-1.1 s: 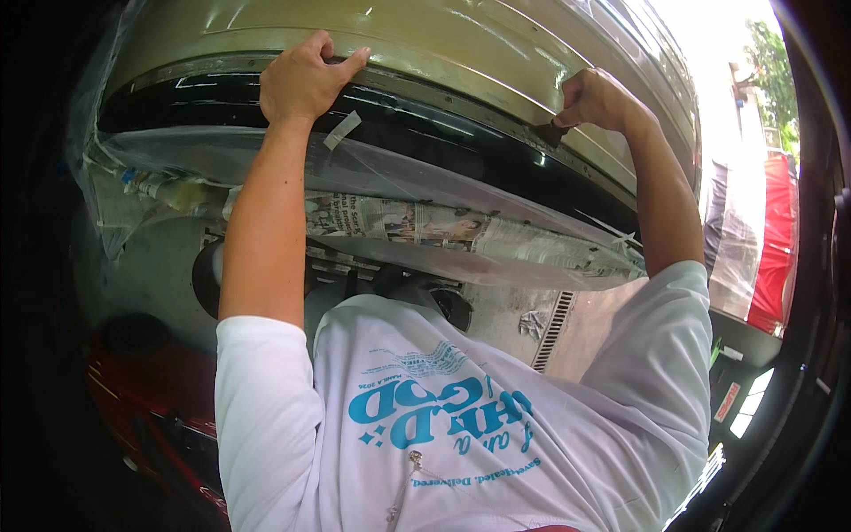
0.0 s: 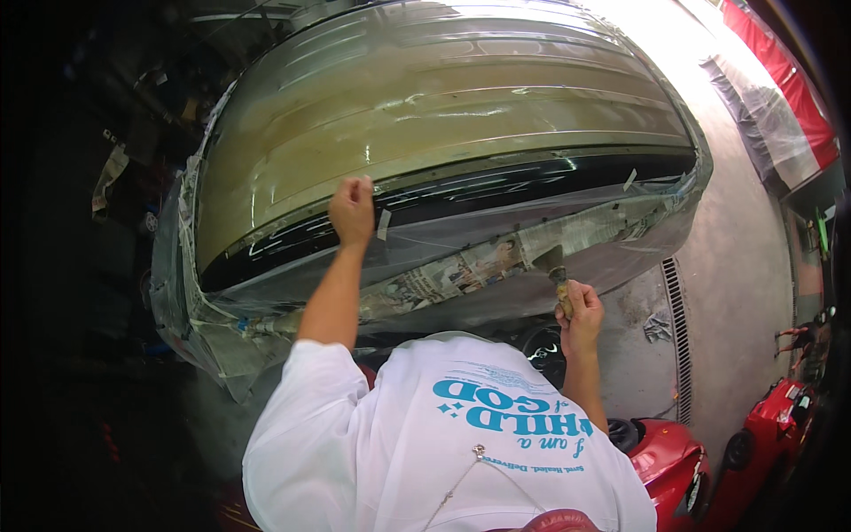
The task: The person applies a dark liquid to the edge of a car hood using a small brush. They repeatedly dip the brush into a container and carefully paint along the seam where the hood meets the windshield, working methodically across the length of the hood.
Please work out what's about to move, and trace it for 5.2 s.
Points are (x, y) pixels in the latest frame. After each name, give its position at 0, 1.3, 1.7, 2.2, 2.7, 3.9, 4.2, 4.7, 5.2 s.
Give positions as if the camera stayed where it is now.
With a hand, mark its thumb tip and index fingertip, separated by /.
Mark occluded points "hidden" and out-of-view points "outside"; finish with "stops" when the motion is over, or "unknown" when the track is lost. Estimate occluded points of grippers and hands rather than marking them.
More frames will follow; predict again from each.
metal scraper with yellowish handle: (560, 279) (502, 286) (507, 259) (449, 258) (440, 260) (562, 312) (559, 309) (594, 287) (611, 301)
left hand: (375, 181)/(367, 187) (439, 268)/(443, 276) (341, 327)/(344, 332) (359, 428)/(363, 441) (363, 408)/(360, 415) (359, 185)/(352, 188) (354, 181)/(345, 188) (345, 174)/(333, 184) (327, 178)/(320, 186)
right hand: (573, 283)/(567, 288) (517, 290)/(516, 297) (521, 255)/(518, 263) (458, 248)/(454, 251) (457, 258)/(455, 265) (581, 316)/(577, 310) (565, 321)/(563, 310) (604, 302)/(595, 286) (617, 308)/(608, 304)

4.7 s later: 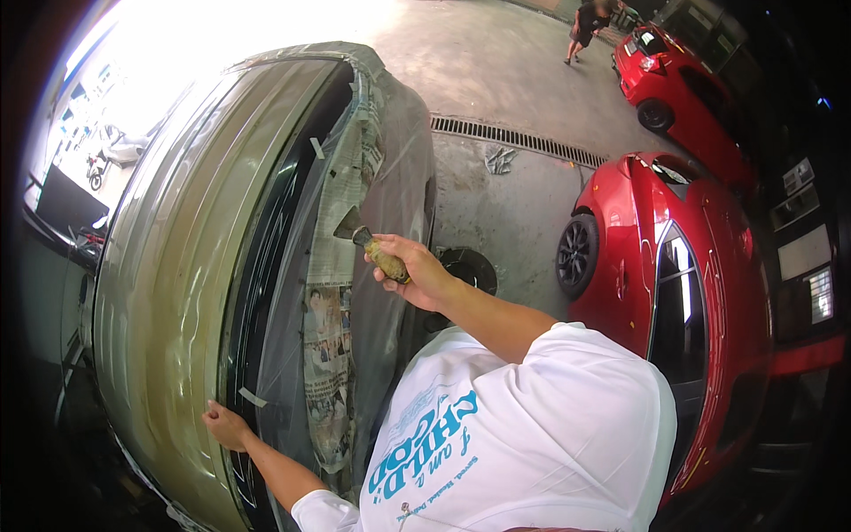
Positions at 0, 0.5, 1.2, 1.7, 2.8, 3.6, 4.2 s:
metal scraper with yellowish handle: (368, 243) (408, 220) (523, 271) (517, 252) (532, 258) (529, 268) (532, 274)
left hand: (209, 400)/(215, 414) (209, 415)/(214, 424) stops
right hand: (384, 240)/(371, 239) (417, 217)/(411, 223) (526, 271)/(529, 272) (523, 253)/(524, 254) (537, 259)/(540, 259) (535, 263)/(536, 267) (539, 268)/(539, 274)

